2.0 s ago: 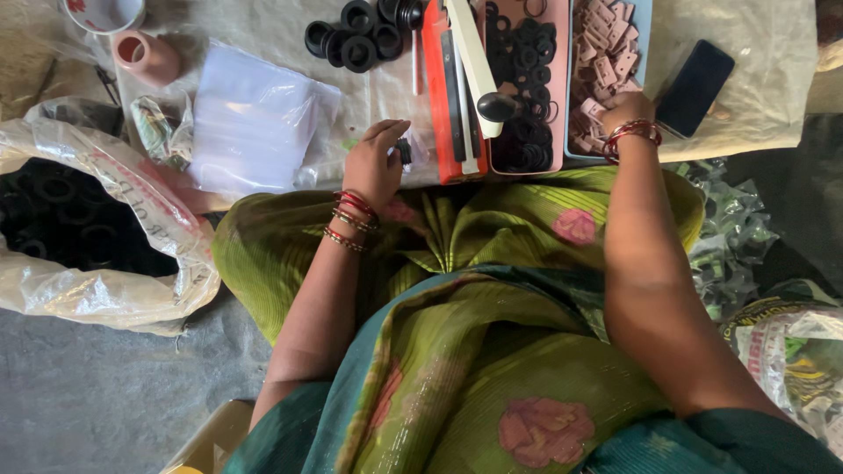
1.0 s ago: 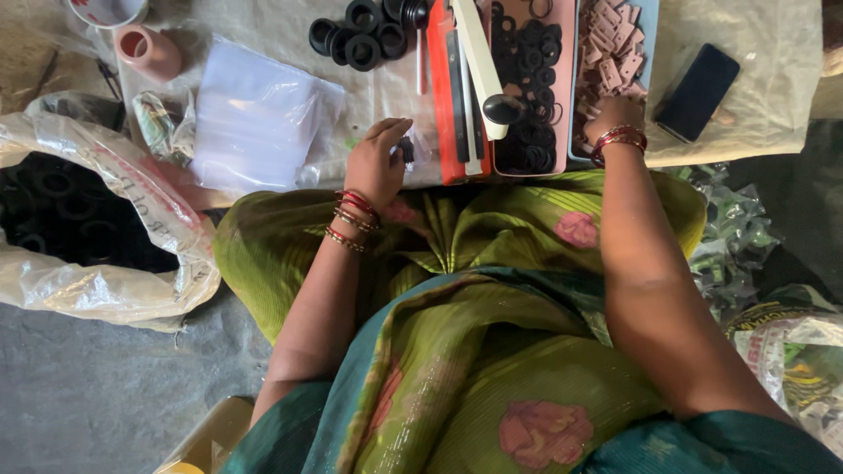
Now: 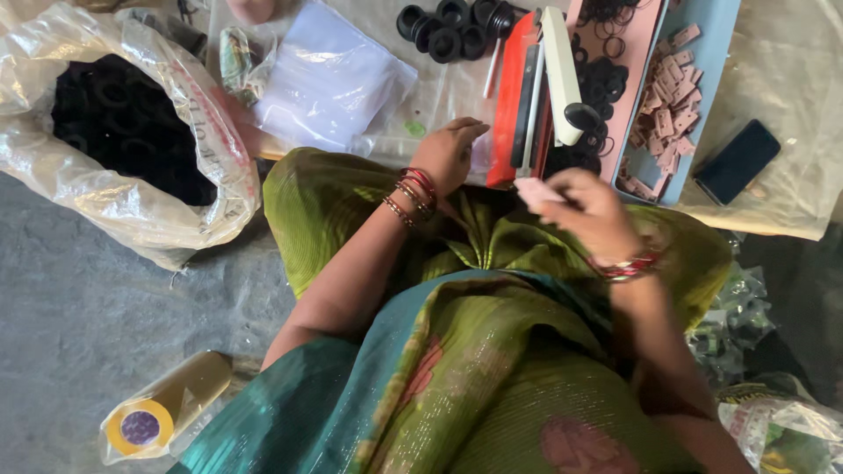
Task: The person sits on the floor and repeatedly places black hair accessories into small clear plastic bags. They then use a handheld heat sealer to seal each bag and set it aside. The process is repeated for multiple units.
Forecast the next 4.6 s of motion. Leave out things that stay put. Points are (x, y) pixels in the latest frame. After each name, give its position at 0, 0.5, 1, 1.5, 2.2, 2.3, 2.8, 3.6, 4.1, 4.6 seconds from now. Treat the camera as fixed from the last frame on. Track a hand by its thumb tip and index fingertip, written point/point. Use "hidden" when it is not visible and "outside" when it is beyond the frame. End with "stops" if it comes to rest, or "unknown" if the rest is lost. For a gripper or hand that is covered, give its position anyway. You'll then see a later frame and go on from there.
small clear plastic bag: (477, 151) (478, 162) (490, 165) (519, 158) (512, 175) (510, 173) (502, 152) (511, 135) stops
red and white heat sealer: (533, 99) (533, 99) (533, 99) (533, 99) (533, 99) (533, 99) (533, 99) (533, 99) (522, 99) (515, 101)
small pink clips: (537, 194) (481, 146) (494, 160) (500, 156) (510, 173) (507, 173) (503, 156) (514, 143) stops
left hand: (465, 146)/(486, 127) (474, 161)/(490, 129) (484, 165)/(500, 147) (465, 124)/(491, 128) (494, 174)/(506, 157) (494, 173)/(502, 155) (482, 147)/(473, 132) (495, 133)/(480, 125) (499, 130)/(475, 114) (487, 120)/(474, 120)
right hand: (547, 207)/(546, 189) (488, 160)/(488, 149) (490, 193)/(488, 178) (528, 186)/(525, 163) (546, 207)/(546, 180) (546, 191)/(538, 167) (542, 167)/(541, 155) (592, 48)/(598, 21) (545, 124)/(567, 101) (542, 127)/(558, 108)

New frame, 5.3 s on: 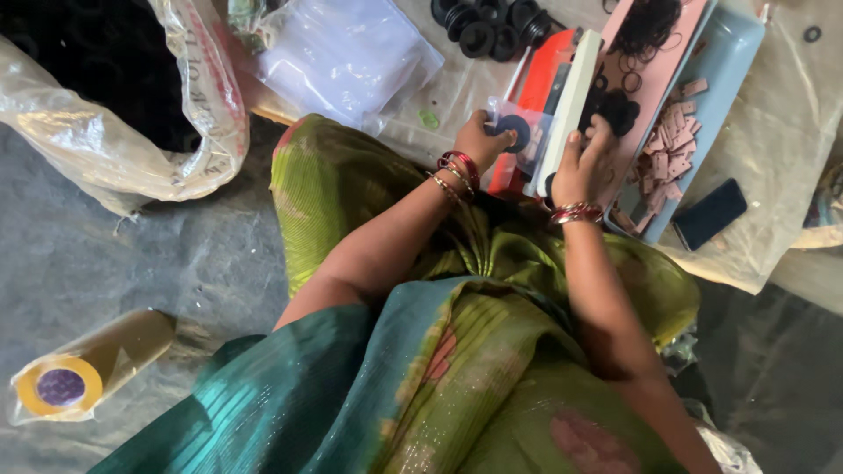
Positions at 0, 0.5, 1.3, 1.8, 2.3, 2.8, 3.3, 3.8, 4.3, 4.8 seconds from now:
small clear plastic bag: (519, 136) (536, 202) (629, 277) (731, 429) hidden hidden hidden hidden hidden hidden
small clear plastic bag: hidden hidden hidden hidden hidden hidden hidden hidden (452, 105) (514, 150)
red and white heat sealer: (551, 112) (577, 130) stops
small pink clips: (539, 185) (545, 210) (621, 287) (723, 434) hidden hidden hidden hidden hidden hidden
left hand: (512, 134)/(493, 120) (522, 196)/(524, 170) (540, 253)/(555, 228) (480, 213)/(485, 202) (512, 191)/(511, 172) (408, 54)/(405, 44) (363, 30)/(360, 17) (375, 27)/(373, 19) (449, 58)/(447, 29) (467, 140)/(466, 135)
right hand: (574, 138)/(592, 120) (626, 153)/(611, 153) (663, 297)/(660, 295) (762, 437)/(758, 437) (631, 296)/(622, 282) (464, 227)/(463, 211) (405, 156)/(400, 125) (413, 107)/(420, 102) (449, 128)/(451, 121) (558, 151)/(558, 150)

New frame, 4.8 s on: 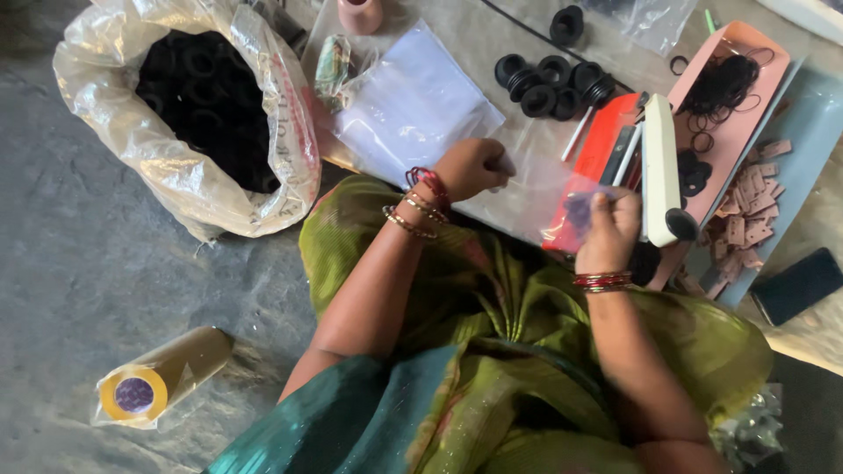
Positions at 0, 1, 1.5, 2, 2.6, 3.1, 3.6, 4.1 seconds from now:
small clear plastic bag: (553, 191) (527, 196) (542, 192) (539, 164) (505, 159) (521, 184) (535, 186) (507, 174)
thick black rubber ring: (537, 100) (537, 100) (537, 100) (537, 100) (552, 107) (547, 188) (522, 226) (531, 210)
left hand: (505, 178)/(505, 173) (531, 211)/(516, 194) (522, 195)/(524, 191) (513, 170)/(521, 169) (482, 147)/(488, 144) (497, 171)/(504, 169) (511, 198)/(518, 194) (531, 206)/(530, 196)
right hand: (599, 195)/(599, 193) (524, 222)/(548, 196) (535, 217)/(531, 208) (531, 203)/(553, 162) (535, 142)/(530, 122) (563, 210)/(587, 195) (527, 235)/(523, 220) (536, 222)/(553, 211)

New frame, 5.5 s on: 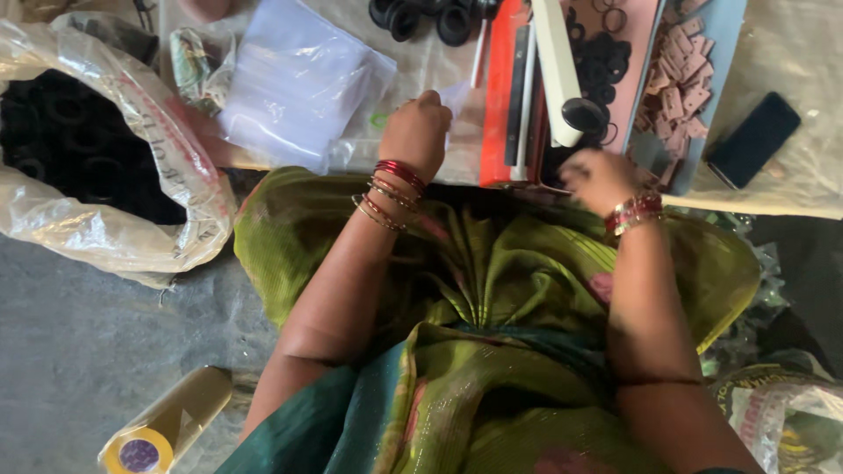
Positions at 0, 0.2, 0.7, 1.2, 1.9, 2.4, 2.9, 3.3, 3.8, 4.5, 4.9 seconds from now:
small clear plastic bag: (452, 108) (472, 120) (472, 127) (472, 112) (467, 94) (469, 92) (471, 93) (479, 103) (483, 149) (491, 155) (490, 134)
thick black rubber ring: hidden (460, 122) (462, 119) (460, 106) (455, 87) (462, 92) (469, 96) (474, 100) hidden hidden (497, 136)
bunch of small black rings: hidden hidden hidden hidden (602, 65) outside (646, 42) (675, 98) (541, 216) (498, 157) hidden
left hand: (437, 125)/(444, 128) (442, 125)/(450, 126) (453, 109)/(463, 106) (446, 116)/(460, 105) (446, 94)/(462, 79) (447, 101)/(468, 82) (453, 101)/(473, 86) (460, 103)/(477, 96) (469, 139)/(485, 131) (475, 153)/(499, 131) (472, 130)/(504, 105)
right hand: (567, 172)/(566, 169) (581, 161)/(590, 151) (588, 150)/(593, 147) (585, 99)/(594, 93) (619, 58)/(616, 46) outside outside (687, 76)/(681, 76) (554, 191)/(537, 196) (531, 114)/(497, 124) (644, 175)/(621, 166)

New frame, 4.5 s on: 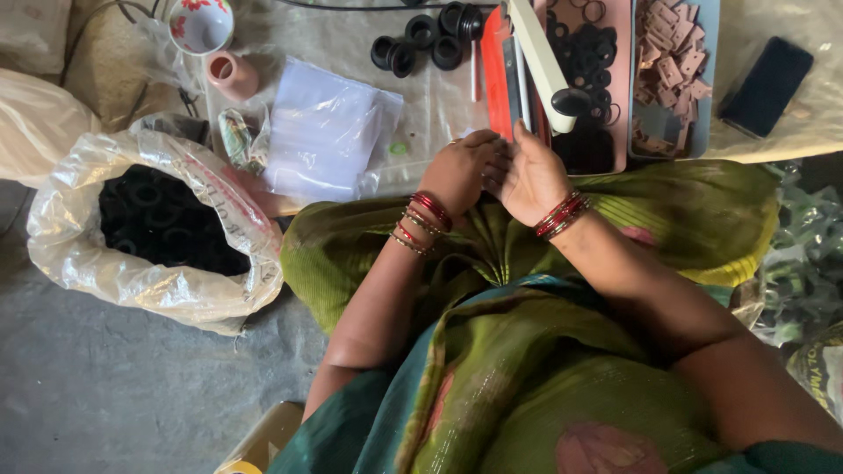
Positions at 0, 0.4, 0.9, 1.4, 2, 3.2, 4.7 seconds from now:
small clear plastic bag: (495, 169) (488, 150) (476, 127) (479, 124) (481, 125) (493, 153) (490, 165)
thick black rubber ring: hidden (486, 152) (468, 134) (472, 130) (473, 132) hidden (463, 178)
left hand: (480, 170)/(498, 146) (471, 150)/(494, 123) (458, 129)/(475, 99) (459, 127)/(477, 98) (461, 129)/(479, 100) (485, 168)/(491, 139) (467, 156)/(482, 142)
right hand: (523, 124)/(495, 140) (632, 156)/(612, 151) (630, 142)/(634, 124) (642, 122)/(655, 115) (643, 129)/(658, 113) (489, 153)/(497, 147) (513, 210)/(504, 168)

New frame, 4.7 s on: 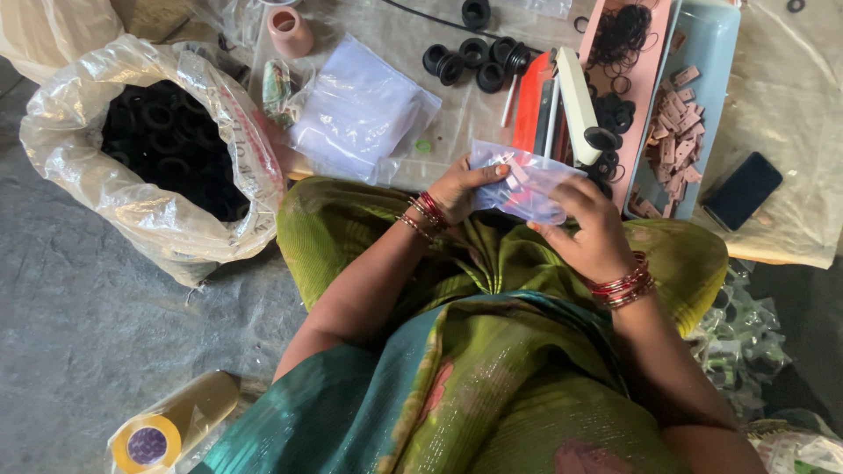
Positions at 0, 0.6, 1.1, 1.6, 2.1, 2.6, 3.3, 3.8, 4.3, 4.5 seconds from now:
small clear plastic bag: (522, 183) (525, 191) (519, 191) (518, 188) (518, 173) (520, 168) (510, 165) (512, 166) (509, 165) (516, 171)
red and white heat sealer: (551, 112) (551, 112) (551, 112) (551, 112) (551, 112) (551, 112) (530, 134) (530, 134) (529, 135) (536, 138)
thick black rubber ring: (494, 188) (498, 186) (493, 189) (493, 186) (494, 171) stops
left hand: (502, 170)/(515, 164) (510, 185)/(517, 156) (507, 185)/(510, 164) (505, 177)/(506, 168) (504, 167)/(492, 155) (508, 165)/(490, 153) (504, 162)/(490, 153) (497, 155)/(489, 155) (501, 159)/(486, 154) (501, 161)/(487, 155)
right hand: (533, 226)/(539, 186) (521, 240)/(525, 202) (560, 206)/(546, 194) (553, 206)/(548, 180) (550, 186)/(554, 177) (627, 96)/(610, 88) (547, 161)/(566, 141) (546, 163)/(559, 145) (549, 164)/(568, 142) (575, 130)/(592, 107)

